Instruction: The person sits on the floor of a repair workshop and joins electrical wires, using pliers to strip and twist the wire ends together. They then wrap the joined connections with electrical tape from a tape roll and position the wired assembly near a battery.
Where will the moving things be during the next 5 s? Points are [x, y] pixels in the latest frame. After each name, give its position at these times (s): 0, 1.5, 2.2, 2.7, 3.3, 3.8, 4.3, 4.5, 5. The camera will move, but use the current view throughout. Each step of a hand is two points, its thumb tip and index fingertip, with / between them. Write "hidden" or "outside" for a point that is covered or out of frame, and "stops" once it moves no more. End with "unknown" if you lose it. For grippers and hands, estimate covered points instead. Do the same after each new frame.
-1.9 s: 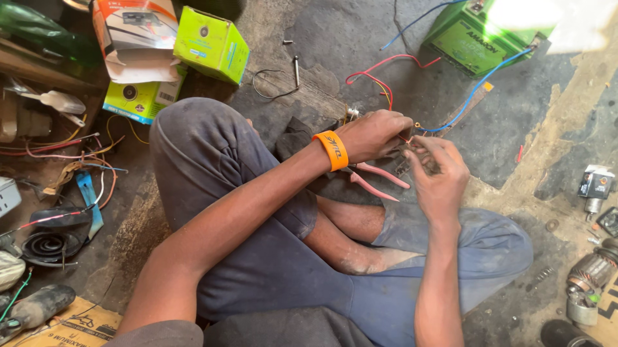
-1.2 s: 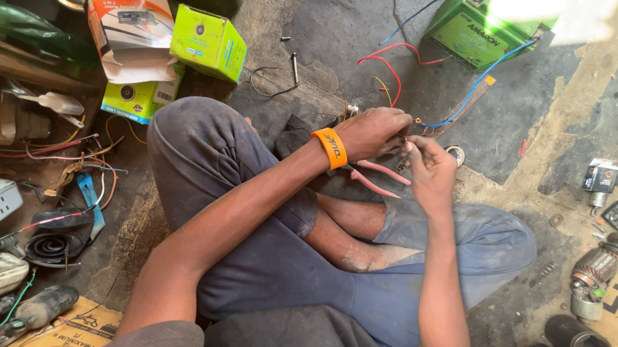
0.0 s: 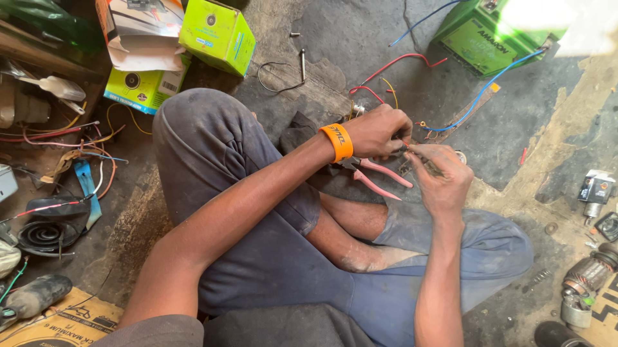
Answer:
switch assembly with red and yellow wires: [394, 127] [403, 118] [399, 126] [399, 127] [399, 126] [403, 118] [401, 120] [404, 116] [396, 122]
left hand: [401, 146]/[397, 145] [403, 139]/[401, 133] [398, 145]/[399, 140] [401, 144]/[400, 140] [398, 142]/[402, 138] [402, 135]/[405, 131] [402, 144]/[402, 137] [404, 145]/[405, 137] [400, 143]/[398, 136]
right hand: [410, 156]/[415, 146] [414, 152]/[415, 139] [405, 155]/[407, 153] [420, 149]/[413, 143] [414, 149]/[405, 151] [423, 148]/[424, 136] [410, 151]/[406, 149] [414, 146]/[407, 145] [407, 155]/[409, 147]

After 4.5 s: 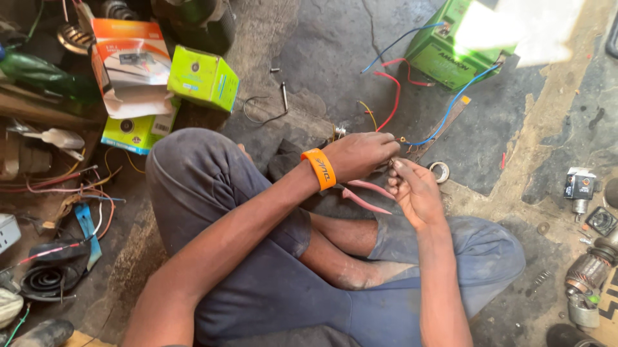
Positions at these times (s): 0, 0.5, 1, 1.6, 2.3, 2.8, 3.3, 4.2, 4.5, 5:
pink-handled pliers: [358, 192] [358, 192] [358, 192] [358, 192] [359, 178] [427, 225] [486, 166] [471, 157] [468, 164] [462, 191]
switch assembly with red and yellow wires: [384, 135] [377, 142] [383, 140] [379, 148] [385, 103] [394, 114] [395, 130] [389, 139] [391, 140] [408, 128]
left hand: [387, 162]/[387, 154] [383, 161]/[381, 155] [380, 154]/[382, 150] [378, 160]/[377, 161] [391, 101]/[392, 96] [402, 105]/[405, 111] [402, 111]/[406, 125] [397, 125]/[399, 133] [402, 128]/[401, 136] [415, 126]/[420, 123]
right hand: [398, 162]/[391, 162] [391, 172]/[392, 164] [399, 164]/[393, 157] [393, 166]/[391, 165] [369, 189]/[381, 169] [440, 231]/[421, 222] [501, 189]/[494, 152] [505, 173]/[491, 145] [490, 175]/[491, 159] [486, 225]/[470, 210]

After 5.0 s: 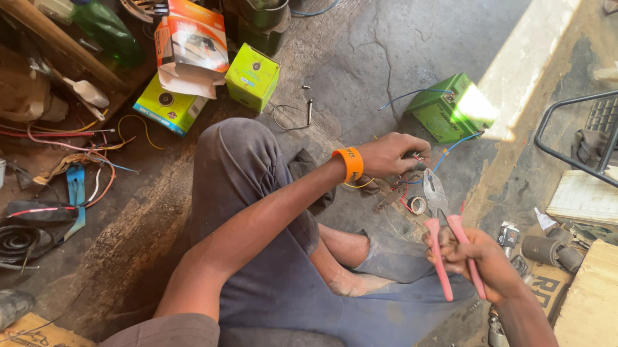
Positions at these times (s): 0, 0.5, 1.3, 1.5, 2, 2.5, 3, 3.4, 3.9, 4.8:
pink-handled pliers: [443, 224] [473, 209] [451, 233] [444, 235] [356, 200] [353, 207] stops
switch assembly with red and yellow wires: [409, 165] [403, 179] [411, 175] [415, 178] [397, 156] [398, 161] [387, 179] stops
left hand: [416, 165]/[419, 163] [411, 172]/[399, 176] [416, 176]/[417, 172] [417, 175]/[427, 167] [404, 146]/[411, 155] [402, 157]/[406, 148] [390, 183]/[397, 178] [384, 182]/[392, 165] [383, 185]/[386, 169] [382, 187]/[388, 180]
right hand: [452, 255]/[440, 241] [489, 232]/[484, 206] [453, 257]/[447, 250] [450, 270]/[430, 248] [350, 205]/[349, 192] [349, 206]/[352, 191] [382, 192]/[397, 182] [379, 196]/[392, 178] [384, 193]/[390, 188] [385, 192]/[389, 185]

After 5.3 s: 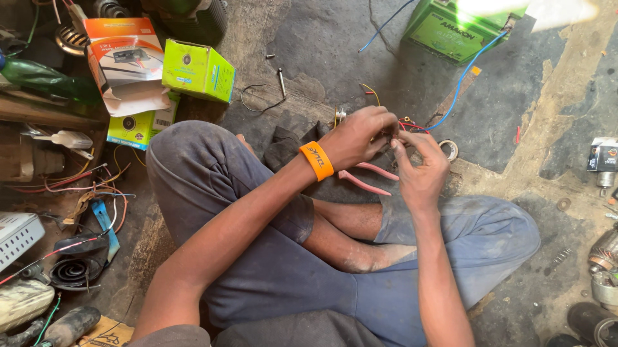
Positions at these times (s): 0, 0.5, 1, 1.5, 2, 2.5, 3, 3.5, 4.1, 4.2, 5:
pink-handled pliers: [355, 174] [355, 174] [355, 174] [355, 174] [355, 174] [362, 162] [464, 164] [456, 130] [461, 129] [457, 128] [451, 136]
switch assembly with red and yellow wires: [395, 129] [397, 129] [395, 132] [396, 134] [390, 119] [393, 103] [391, 99] [397, 99] [398, 101] stops
left hand: [389, 141]/[391, 132] [388, 147]/[390, 136] [381, 150]/[388, 143] [383, 153]/[387, 147] [381, 125]/[386, 119] [391, 94]/[398, 93] [395, 86]/[400, 84] [398, 84]/[405, 82] [400, 86]/[407, 81] [400, 87]/[405, 82] [402, 92]/[404, 87]
right hand: [396, 143]/[400, 133] [396, 146]/[399, 139] [391, 150]/[397, 142] [394, 154]/[398, 146] [366, 192]/[374, 167] [376, 176]/[373, 155] [463, 193]/[479, 143] [485, 164]/[464, 117] [491, 160]/[472, 119] [486, 158]/[471, 119] [480, 164]/[462, 121]

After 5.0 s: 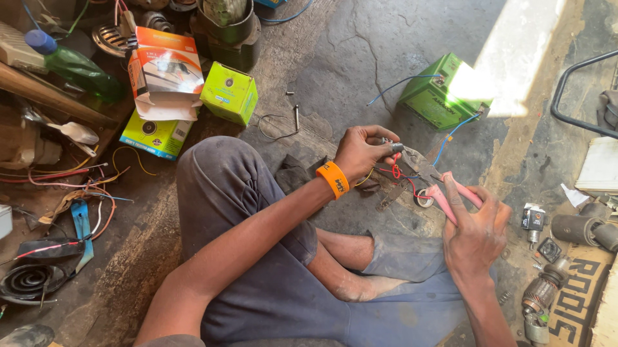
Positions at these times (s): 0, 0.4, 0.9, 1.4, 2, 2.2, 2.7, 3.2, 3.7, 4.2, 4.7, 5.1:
pink-handled pliers: [441, 187] [434, 196] [413, 208] [349, 203] [356, 210] stops
black electrical tape roll: [424, 198] [424, 198] [424, 198] [424, 198] [424, 198] [424, 198] [424, 198] [424, 198] [422, 201] [439, 186] [370, 176] [370, 176]
switch assembly with red and yellow wires: [391, 154] [392, 153] [387, 143] [392, 157] [384, 167] [381, 168] [374, 175] [378, 173] [379, 169] stops
left hand: [396, 146]/[398, 141] [395, 150]/[401, 145] [386, 136]/[396, 134] [392, 151]/[391, 148] [380, 169]/[379, 163] [377, 169]/[381, 165] [363, 179]/[364, 178] [366, 173]/[363, 170] [370, 167]/[373, 178] [365, 160]/[366, 159] [364, 166]/[367, 162] [366, 166]/[366, 162]
right hand: [454, 213]/[446, 177] [439, 220]/[443, 189] [424, 230]/[414, 205] [360, 220]/[360, 193] [389, 178]/[393, 171] [390, 180]/[391, 173] [383, 186]/[384, 179] [382, 185]/[384, 180] [414, 213]/[424, 203] [428, 192]/[431, 188] [366, 186]/[365, 178] [366, 188]/[367, 176]

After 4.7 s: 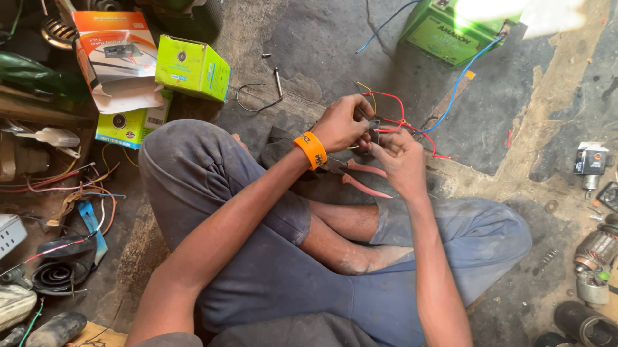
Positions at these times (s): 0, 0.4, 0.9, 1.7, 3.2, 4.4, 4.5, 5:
left hand: [365, 124]/[369, 118] [368, 123]/[368, 118] [365, 122]/[369, 118] [368, 111]/[365, 109] [377, 130]/[385, 107] [361, 119]/[377, 116] [361, 124]/[375, 116] [371, 128]/[369, 121]
right hand: [371, 146]/[370, 136] [370, 148]/[370, 134] [369, 149]/[372, 141] [376, 155]/[377, 147] [380, 157]/[381, 149] [375, 153]/[377, 145] [373, 152]/[375, 143] [375, 146]/[375, 135]

